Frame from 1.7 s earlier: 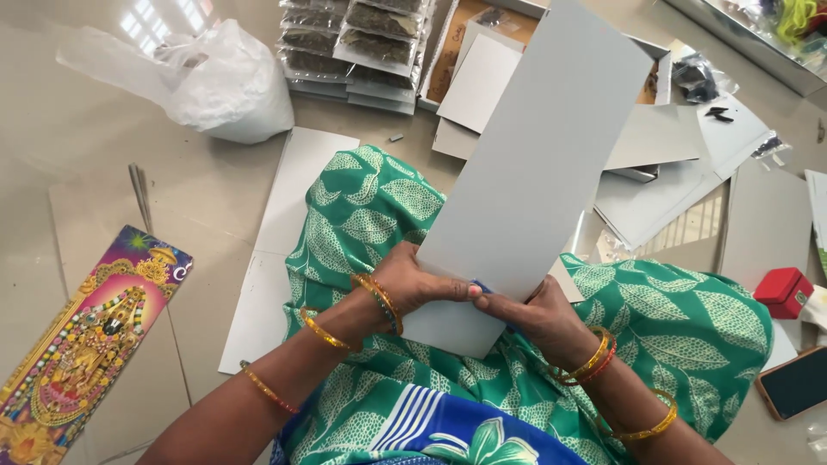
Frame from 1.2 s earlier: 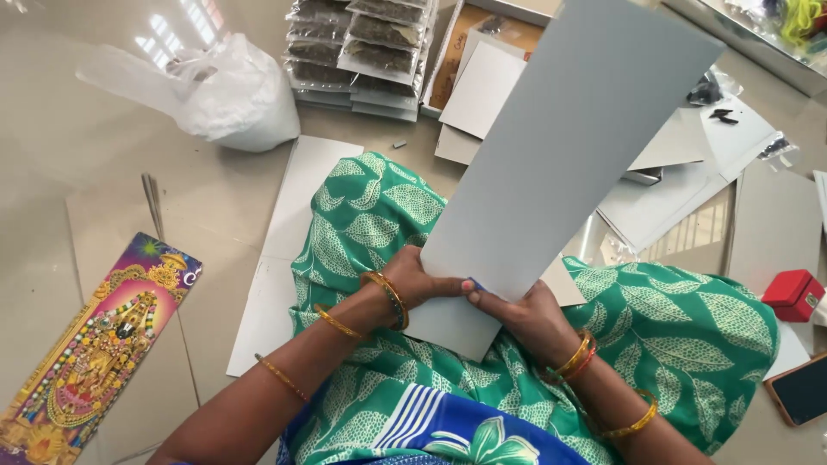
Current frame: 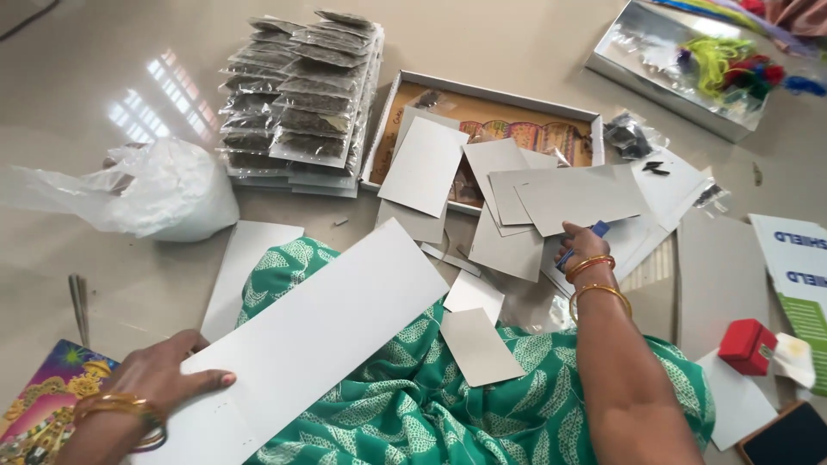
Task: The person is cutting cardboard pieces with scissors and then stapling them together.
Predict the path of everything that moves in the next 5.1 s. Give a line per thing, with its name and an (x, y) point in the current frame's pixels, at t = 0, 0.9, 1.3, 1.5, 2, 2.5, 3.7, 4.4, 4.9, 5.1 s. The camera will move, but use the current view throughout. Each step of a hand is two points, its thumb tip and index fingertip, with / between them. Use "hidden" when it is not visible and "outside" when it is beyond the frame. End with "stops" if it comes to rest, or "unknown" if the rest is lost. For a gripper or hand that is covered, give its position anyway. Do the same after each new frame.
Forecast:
long white cardboard strip: (310, 342) (399, 377) stops
blue stapler: (584, 243) (571, 215) (539, 231) (534, 241) (490, 291) (540, 318) (531, 344) (512, 315) (495, 316) (498, 313)
large grey-and-white cardboard piece: (411, 217) (411, 217) (415, 237) (402, 234) (235, 413) (238, 426) outside outside (220, 458) (228, 459)
small white cardboard rectangle: (424, 165) (424, 165) (427, 182) (408, 180) (338, 326) (416, 311) (449, 268) (389, 342) (372, 351) (374, 349)
left hand: (234, 379)/(202, 361) (389, 201)/(351, 211) (402, 208)/(382, 224) (386, 208)/(369, 200) (246, 339)/(260, 324) (211, 381)/(237, 352) (257, 330)/(255, 327) (286, 360)/(320, 288) (330, 340)/(333, 313) (330, 339)/(334, 319)
right hand: (565, 222)/(570, 232) (556, 201)/(560, 202) (519, 218)/(523, 219) (513, 227)/(518, 232) (465, 299)/(471, 278) (511, 313)/(523, 294) (525, 336)/(525, 307) (487, 323)/(492, 298) (469, 322)/(476, 298) (471, 315)/(481, 292)

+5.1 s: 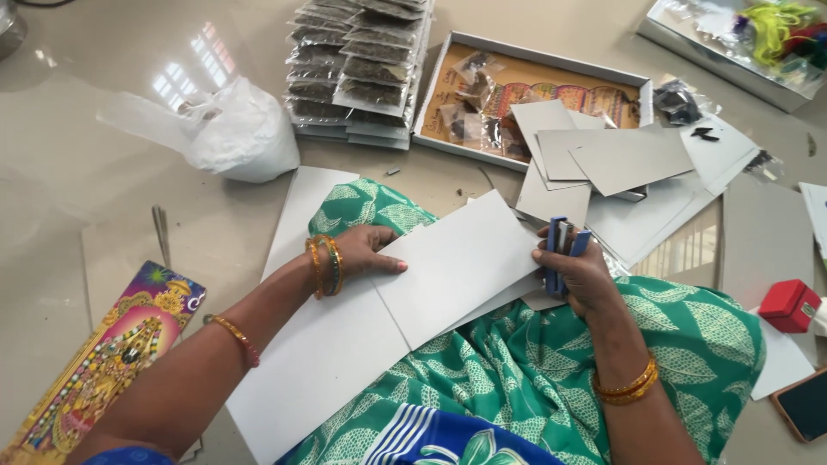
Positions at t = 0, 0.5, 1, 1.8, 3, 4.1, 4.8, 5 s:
blue stapler: (562, 253) (563, 255) (556, 252) (610, 247) (655, 185) (538, 378) (560, 294) (549, 361)
large grey-and-white cardboard piece: (323, 359) (333, 359) (325, 357) (368, 329) (374, 311) (298, 366) (310, 372) (319, 368)
small white cardboard rectangle: (456, 267) (458, 269) (453, 274) (513, 198) (460, 165) stops
medium grey-and-white cardboard rectangle: (631, 160) (631, 160) (631, 160) (631, 160) (628, 159) (419, 325) (426, 299) (426, 298)
left hand: (407, 267)/(405, 254) (413, 274)/(407, 255) (408, 280)/(406, 257) (410, 276)/(412, 263) (405, 258)/(402, 256) (399, 229)/(398, 260) (397, 269)/(402, 266) (397, 267)/(406, 262)
right hand: (535, 254)/(543, 235) (536, 252)/(546, 236) (529, 250)/(540, 233) (594, 229)/(608, 227) (642, 171)/(652, 170) (530, 363)/(524, 352) (538, 304)/(552, 295) (539, 382)/(545, 344)

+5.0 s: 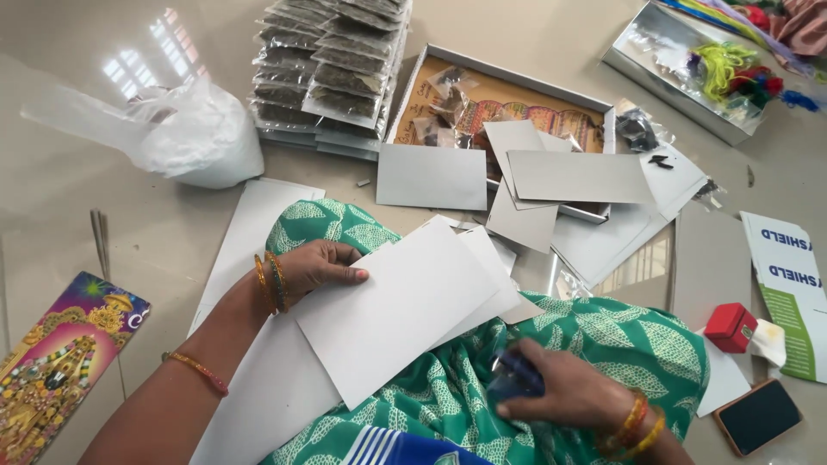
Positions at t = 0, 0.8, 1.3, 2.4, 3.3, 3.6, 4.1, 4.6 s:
blue stapler: (517, 375) (504, 389) stops
large grey-and-white cardboard piece: (278, 385) (316, 305) (388, 189) (401, 326) (352, 325) (375, 308) (375, 298) (373, 314)
medium grey-and-white cardboard rectangle: (395, 310) (557, 227) (391, 278) (457, 249) (454, 265) (461, 258) (520, 251) (511, 252)
left hand: (366, 278)/(376, 272) (333, 210)/(343, 207) (372, 181)/(375, 186) (432, 252)/(440, 233) (396, 225)/(389, 243) (463, 209)/(458, 227) (418, 244)/(444, 231) (452, 250)/(450, 239)
right hand: (506, 396)/(513, 356) (632, 260)/(635, 256) (440, 218)/(446, 204) (517, 220)/(521, 220) (516, 244)/(514, 241) (519, 251)/(512, 248) (584, 260)/(591, 252) (570, 258)/(586, 257)

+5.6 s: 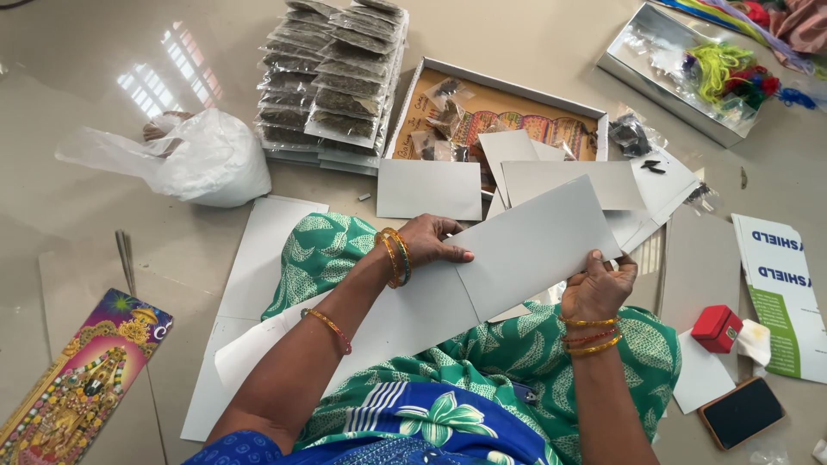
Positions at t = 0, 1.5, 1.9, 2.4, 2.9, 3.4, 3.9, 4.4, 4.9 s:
blue stapler: (523, 391) (523, 391) (531, 358) (539, 319) (512, 285) (511, 279) (500, 304) (493, 308) (485, 304)
large grey-and-white cardboard piece: (407, 314) (404, 315) (387, 308) (393, 306) (390, 315) (399, 315) (401, 319) stops
medium grey-and-white cardboard rectangle: (532, 247) (530, 240) (488, 180) (490, 190) (498, 195) (511, 203) (513, 218) (528, 222) (524, 232)
left hand: (471, 259)/(469, 246) (465, 249)/(463, 232) (421, 219)/(421, 210) (426, 226)/(429, 217) (431, 230)/(430, 221) (443, 237)/(442, 229) (448, 246)/(446, 235) (462, 247)/(457, 239) (462, 255)/(461, 243)
right hand: (596, 249)/(614, 247) (591, 246)/(609, 242) (505, 406)/(490, 380) (533, 335)/(530, 311) (498, 271)/(491, 275) (500, 272)/(498, 285) (487, 300)/(482, 296) (482, 298)/(482, 310) (478, 305)/(481, 324)

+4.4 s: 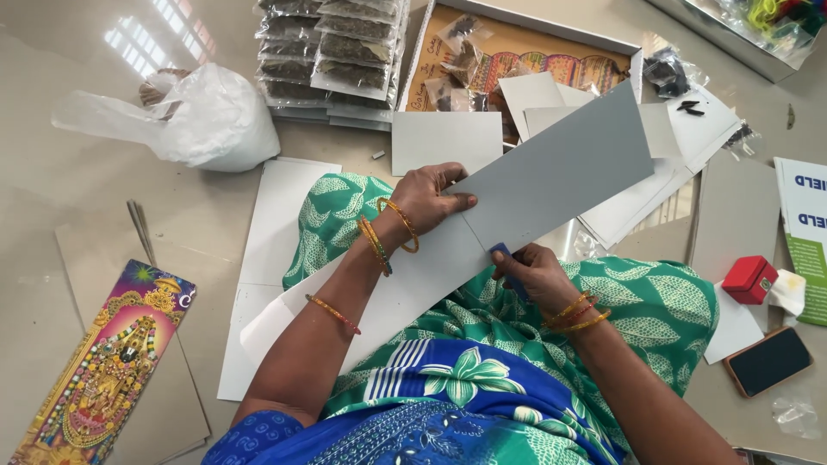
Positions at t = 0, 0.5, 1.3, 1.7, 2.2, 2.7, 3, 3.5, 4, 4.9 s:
blue stapler: (509, 269) (499, 264) (491, 264) (535, 249) (548, 285) (544, 283) (541, 291) (537, 287) (530, 294) (530, 295)
large grey-and-white cardboard piece: (413, 284) (415, 278) (319, 293) stops
medium grey-and-white cardboard rectangle: (549, 171) (544, 182) (459, 215) stops
left hand: (474, 202)/(468, 192) (474, 210)/(473, 196) (484, 266)/(478, 245) (461, 265)/(454, 249) (392, 156)/(378, 155) (369, 150)/(368, 146) (368, 158)/(368, 160) (522, 203)/(528, 195) (528, 234)/(533, 228) (527, 235)/(534, 228)
right hand: (496, 255)/(495, 265) (492, 261)/(495, 279) (490, 266)/(491, 256) (613, 211)/(580, 198) (586, 234)/(541, 228) (560, 238)/(532, 237) (548, 253)/(525, 237) (536, 266)/(524, 238) (527, 264)/(516, 242) (525, 263)/(514, 245)

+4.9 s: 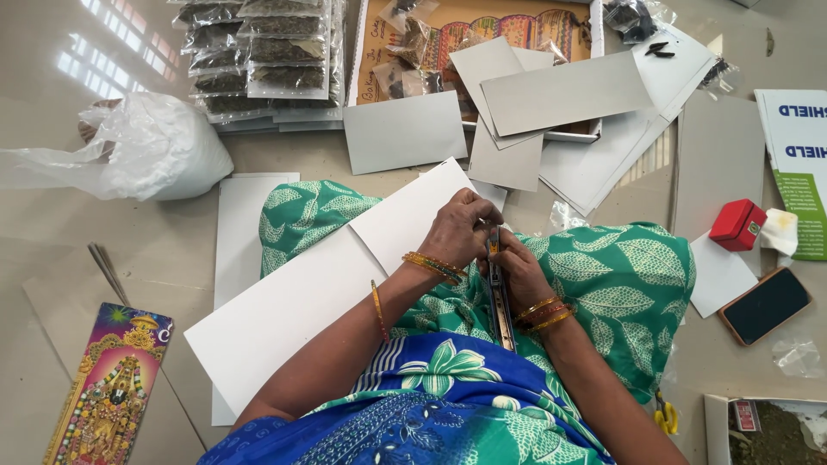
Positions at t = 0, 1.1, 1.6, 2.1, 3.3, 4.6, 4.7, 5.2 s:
blue stapler: (498, 291) (497, 290) (498, 288) (497, 282) (475, 267) (469, 258) (469, 258) (468, 265)
left hand: (491, 229)/(496, 221) (490, 228)/(495, 220) (494, 229)/(497, 213) (488, 228)/(490, 205) (492, 222)/(503, 227) (480, 247)/(487, 222) (480, 248)/(489, 223) (480, 241)/(489, 235)
right hand: (494, 255)/(481, 238) (494, 253)/(482, 240) (495, 252)/(482, 238) (496, 251)/(481, 238) (499, 231)/(498, 213) (499, 219)/(505, 216) (498, 221)/(504, 216) (613, 220)/(609, 212)

